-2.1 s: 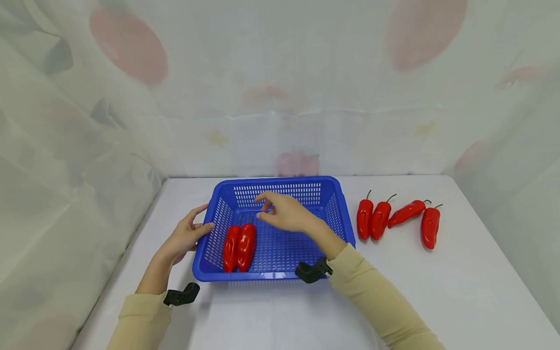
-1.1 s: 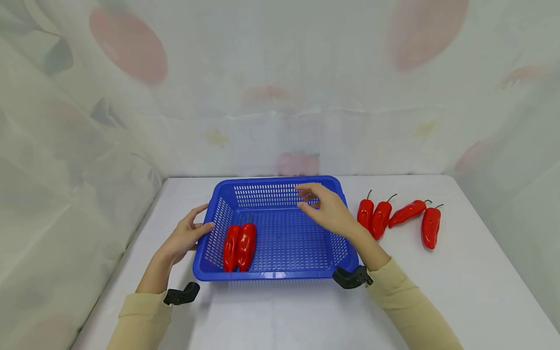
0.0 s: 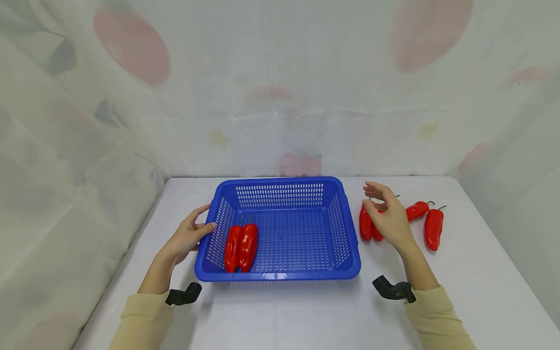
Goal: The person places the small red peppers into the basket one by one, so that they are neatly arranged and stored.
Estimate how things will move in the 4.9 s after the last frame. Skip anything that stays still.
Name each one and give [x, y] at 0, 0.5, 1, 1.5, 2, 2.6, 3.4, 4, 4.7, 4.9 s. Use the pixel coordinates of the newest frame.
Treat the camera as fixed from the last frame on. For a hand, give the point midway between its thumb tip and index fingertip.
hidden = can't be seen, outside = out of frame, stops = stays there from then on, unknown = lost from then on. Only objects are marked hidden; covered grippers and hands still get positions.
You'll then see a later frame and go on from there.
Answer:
small red pepper: [433, 228] [433, 228] [433, 228] [433, 228] [433, 228] [434, 229] [432, 228] [433, 227] [424, 211] [417, 206]
right hand: [361, 192] [397, 190] [423, 193] [438, 199] [443, 209] [440, 219] [435, 219] [437, 216] [427, 200] [421, 195]

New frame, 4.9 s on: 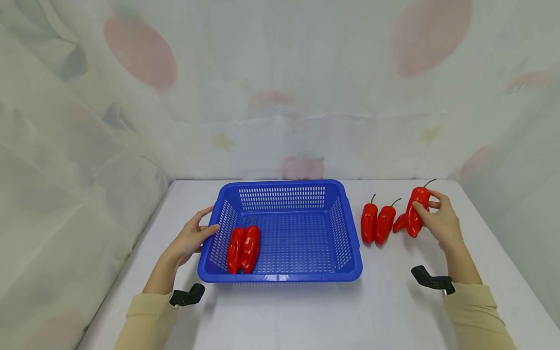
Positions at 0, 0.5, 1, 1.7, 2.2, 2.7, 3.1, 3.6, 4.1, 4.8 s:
small red pepper: [417, 210] [400, 198] [383, 190] [364, 184] [346, 187] [322, 194] [308, 199] [295, 209] [283, 219] [274, 232]
right hand: [422, 198] [404, 185] [388, 175] [366, 169] [344, 171] [319, 178] [305, 183] [290, 194] [276, 206] [268, 217]

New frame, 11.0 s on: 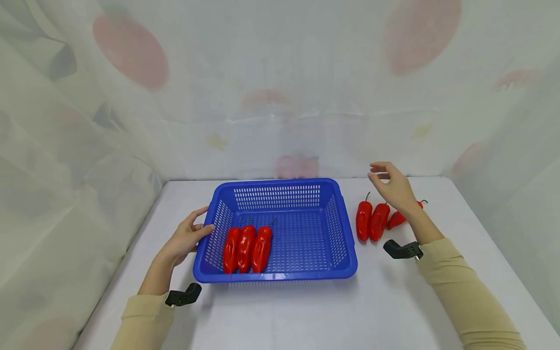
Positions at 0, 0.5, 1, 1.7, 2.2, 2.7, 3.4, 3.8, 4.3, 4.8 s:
small red pepper: [400, 217] [400, 217] [400, 217] [400, 217] [405, 213] [405, 215] [406, 216] [406, 216] [406, 216] [403, 205]
right hand: [366, 171] [400, 173] [414, 186] [421, 203] [416, 205] [413, 206] [411, 204] [412, 207] [410, 206] [407, 195]

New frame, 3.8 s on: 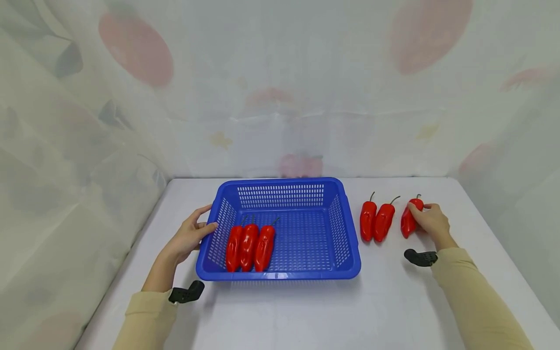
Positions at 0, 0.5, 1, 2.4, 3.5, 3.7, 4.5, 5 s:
small red pepper: [410, 217] [411, 217] [408, 206] [371, 181] [331, 191] [325, 195] [304, 207] [297, 214]
right hand: [417, 208] [415, 207] [412, 195] [370, 167] [327, 175] [320, 179] [299, 194] [292, 199]

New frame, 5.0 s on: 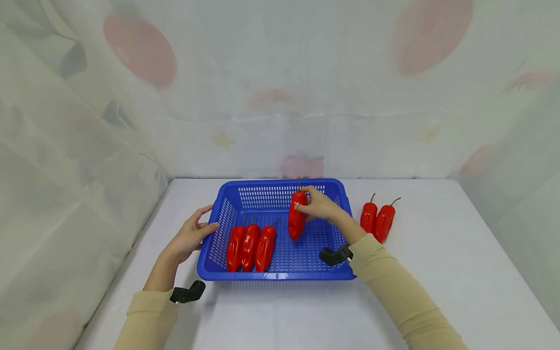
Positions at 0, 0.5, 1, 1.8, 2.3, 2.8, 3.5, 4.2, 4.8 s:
small red pepper: [297, 215] [289, 226] [286, 234] [282, 241] [282, 245] stops
right hand: [292, 200] [283, 212] [279, 218] [277, 226] [276, 231] [276, 232] [276, 232] [280, 219] [283, 206]

